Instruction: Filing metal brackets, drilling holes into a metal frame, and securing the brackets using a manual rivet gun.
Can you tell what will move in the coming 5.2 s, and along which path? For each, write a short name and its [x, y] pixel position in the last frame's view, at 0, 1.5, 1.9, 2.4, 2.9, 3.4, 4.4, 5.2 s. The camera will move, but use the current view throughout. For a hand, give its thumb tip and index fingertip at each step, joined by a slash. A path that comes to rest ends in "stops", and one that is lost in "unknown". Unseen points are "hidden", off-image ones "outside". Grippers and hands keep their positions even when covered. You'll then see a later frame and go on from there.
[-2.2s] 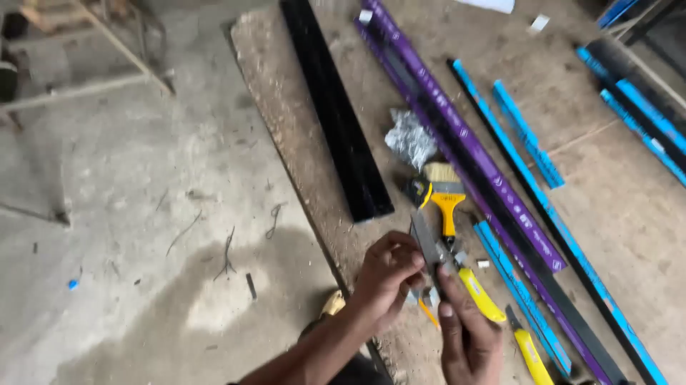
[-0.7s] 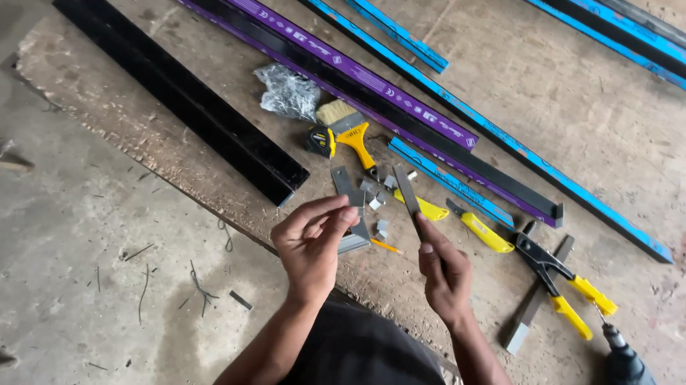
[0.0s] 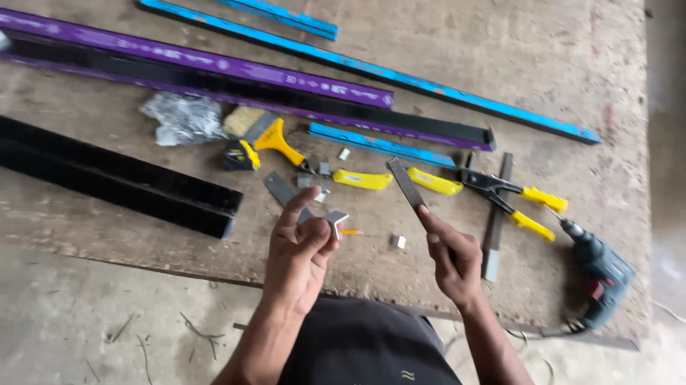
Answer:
flat metal hand file: [409, 189] [475, 241] [382, 229] [279, 263] [202, 263] [295, 196] [453, 245] [589, 311]
small aluminium angle bracket: [337, 221] [432, 201] stops
small aluminium angle bracket: hidden [328, 208] [343, 218] [255, 247] [223, 302] [256, 276] hidden [526, 288]
left hand: [327, 225]/[313, 192] [327, 213]/[329, 206] [345, 223]/[337, 214] [239, 270]/[260, 244] [219, 319]/[249, 262] [236, 287]/[283, 254] [443, 241]/[449, 255] [530, 275]/[514, 293]
right hand: [437, 235]/[423, 214] [484, 273]/[484, 249] [409, 269]/[401, 242] [329, 312]/[307, 278] [280, 322]/[247, 286] [307, 299]/[302, 260] [473, 281]/[464, 276] [573, 344]/[550, 350]

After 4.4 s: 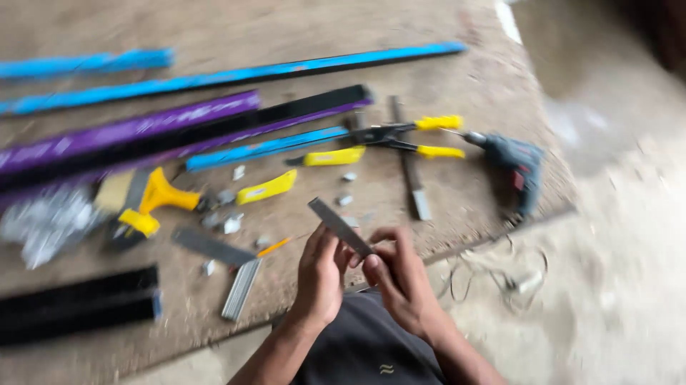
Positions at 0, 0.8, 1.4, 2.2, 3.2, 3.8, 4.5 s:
flat metal hand file: [342, 229] [500, 220] [429, 220] [414, 226] [338, 218] [274, 255] [281, 240]
small aluminium angle bracket: hidden [435, 229] [418, 239] hidden [283, 244] [263, 283] hidden
left hand: [341, 226]/[351, 236] [433, 216]/[426, 239] [415, 222]/[423, 226] [404, 212]/[410, 234] [268, 253]/[295, 261] [254, 278]/[261, 281] [222, 253]/[242, 263]
right hand: [370, 256]/[368, 251] [498, 255]/[484, 270] [452, 261]/[442, 267] [437, 243]/[422, 256] [354, 235]/[356, 253] [301, 280]/[319, 297] [305, 269]/[322, 294]

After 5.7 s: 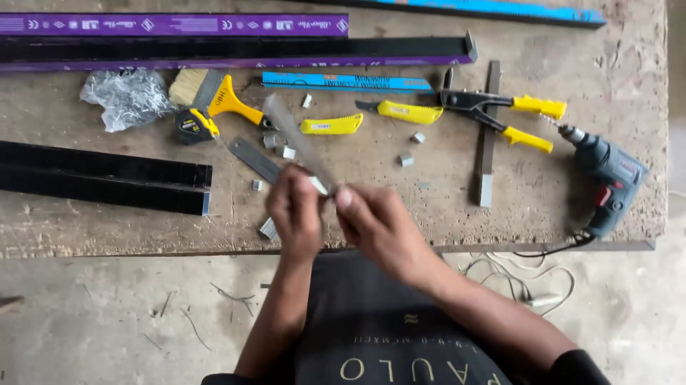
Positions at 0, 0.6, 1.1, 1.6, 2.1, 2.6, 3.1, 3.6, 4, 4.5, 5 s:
flat metal hand file: [300, 144] [394, 129] [446, 162] [432, 158] [369, 153] [349, 114] [483, 203] [476, 196] [416, 181] [366, 159] [343, 159]
small aluminium angle bracket: [317, 186] [373, 187] [389, 171] [380, 156] [370, 140] [339, 156] [380, 163] [390, 155] stops
small aluminium angle bracket: [309, 176] [309, 176] [309, 176] [309, 176] [309, 176] [309, 176] [309, 176] [306, 174] [304, 173] [339, 191] [340, 203]
left hand: [302, 174]/[314, 197] [366, 177]/[368, 191] [376, 166]/[377, 163] [390, 196]/[387, 179] [346, 137]/[353, 131] [319, 151]/[324, 164] [379, 177]/[381, 181] [321, 188]/[322, 172] [314, 178]/[313, 167] [351, 203]/[342, 177] [342, 212]/[340, 197]
right hand: [338, 189]/[343, 230] [377, 197]/[383, 189] [452, 231]/[456, 188] [422, 258]/[442, 210] [386, 251]/[392, 190] [384, 229]/[386, 166] [492, 225]/[483, 209] [487, 226]/[474, 206] [429, 211]/[423, 196] [386, 203]/[380, 182] [350, 205]/[352, 186]

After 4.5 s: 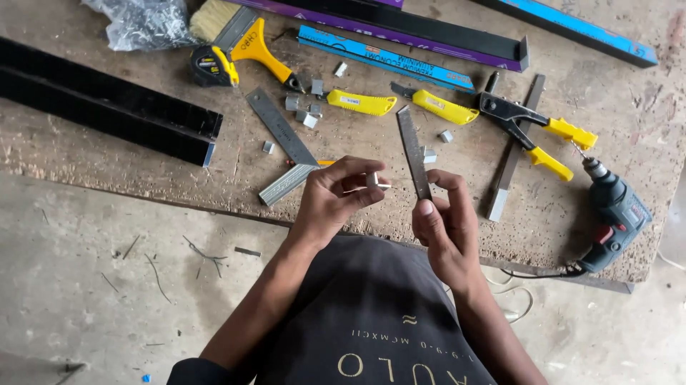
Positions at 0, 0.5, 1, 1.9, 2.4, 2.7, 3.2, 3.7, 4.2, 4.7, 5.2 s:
flat metal hand file: [414, 155] [394, 149] [426, 168] [432, 174] [403, 186] [455, 165] [406, 194] [407, 150] [362, 145] [369, 149] [424, 72]
small aluminium angle bracket: [377, 182] [374, 201] [375, 179] [402, 161] [397, 178] [387, 175] [321, 186] [380, 179] [392, 191] [388, 141] [431, 202]
left hand: [387, 198]/[382, 167] [382, 206]/[382, 190] [364, 182]/[361, 177] [369, 175]/[367, 173] [373, 183]/[372, 182] [356, 182]/[352, 178] [311, 187]/[306, 181] [355, 178]/[357, 173] [377, 185]/[370, 172] [356, 164]/[346, 148] [404, 228]/[396, 202]
right hand: [424, 206]/[422, 183] [390, 200]/[395, 180] [438, 213]/[434, 177] [445, 220]/[441, 182] [434, 220]/[425, 188] [473, 222]/[470, 184] [430, 226]/[425, 196] [434, 200]/[427, 170] [409, 204]/[398, 155] [413, 217]/[408, 164] [448, 157]/[439, 107]

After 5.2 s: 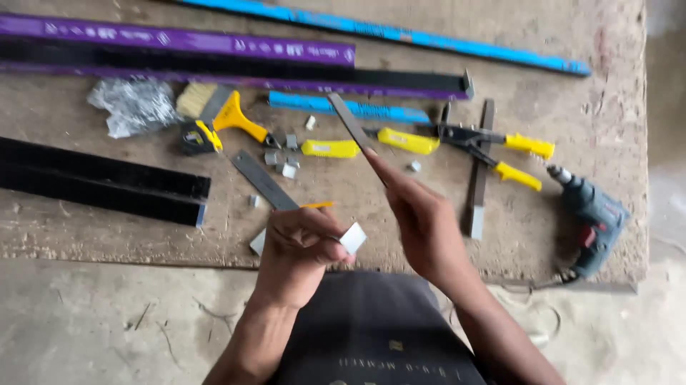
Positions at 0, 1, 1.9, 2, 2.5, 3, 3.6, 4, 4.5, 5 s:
flat metal hand file: [354, 128] [385, 159] [311, 219] [301, 179] [352, 159] [472, 232] [367, 179] [402, 191] [384, 215] [387, 190]
small aluminium angle bracket: [353, 237] [325, 185] [365, 219] [371, 223] [389, 239] [433, 178] stops
small aluminium angle bracket: [294, 164] [294, 164] [294, 164] [294, 164] [294, 164] [294, 164] [307, 180] [324, 201] [322, 196] [364, 206]
left hand: [354, 262]/[346, 239] [330, 188]/[345, 186] [295, 221]/[306, 233] [315, 220]/[329, 228] [366, 231]/[364, 234] [349, 173]/[344, 155] [361, 191]/[359, 186] [335, 206]/[331, 203] [321, 208]/[317, 205] [354, 212]/[347, 210]
right hand: [390, 193]/[373, 153] [378, 218]/[387, 210] [358, 277]/[345, 241] [356, 260]/[344, 217] [393, 221]/[381, 180] [474, 262]/[475, 239] [392, 232]/[386, 198] [420, 233]/[412, 205] [415, 253]/[407, 224] [427, 248]/[423, 214]

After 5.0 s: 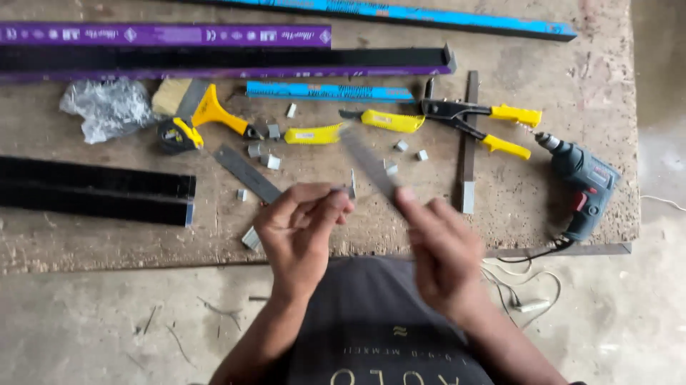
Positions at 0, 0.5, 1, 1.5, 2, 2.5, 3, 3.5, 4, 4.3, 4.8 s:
flat metal hand file: [372, 169] [362, 185] [328, 170] [348, 209] [320, 199] [366, 117] [369, 150] [362, 86] [382, 144] [326, 190] [329, 186]
small aluminium angle bracket: [348, 187] [325, 175] [332, 189] [334, 185] [317, 183] [367, 220] [337, 166] [327, 170] [332, 174] [335, 187] [331, 200]
left hand: [340, 195]/[332, 192] [316, 185]/[313, 177] [345, 202]/[349, 203] [323, 206]/[325, 197] [316, 203]/[316, 219] [370, 242]/[361, 233] [319, 169]/[338, 183] [306, 173]/[324, 188] [318, 183]/[331, 194] [315, 201]/[327, 208] [310, 190]/[320, 201]
right hand: [417, 225]/[410, 191] [395, 225]/[389, 196] [383, 226]/[367, 192] [394, 261]/[380, 225] [382, 261]/[362, 217] [379, 229]/[381, 219] [410, 204]/[406, 192] [390, 154]/[364, 118] [417, 209]/[405, 176] [376, 244]/[359, 211] [368, 245]/[351, 207]

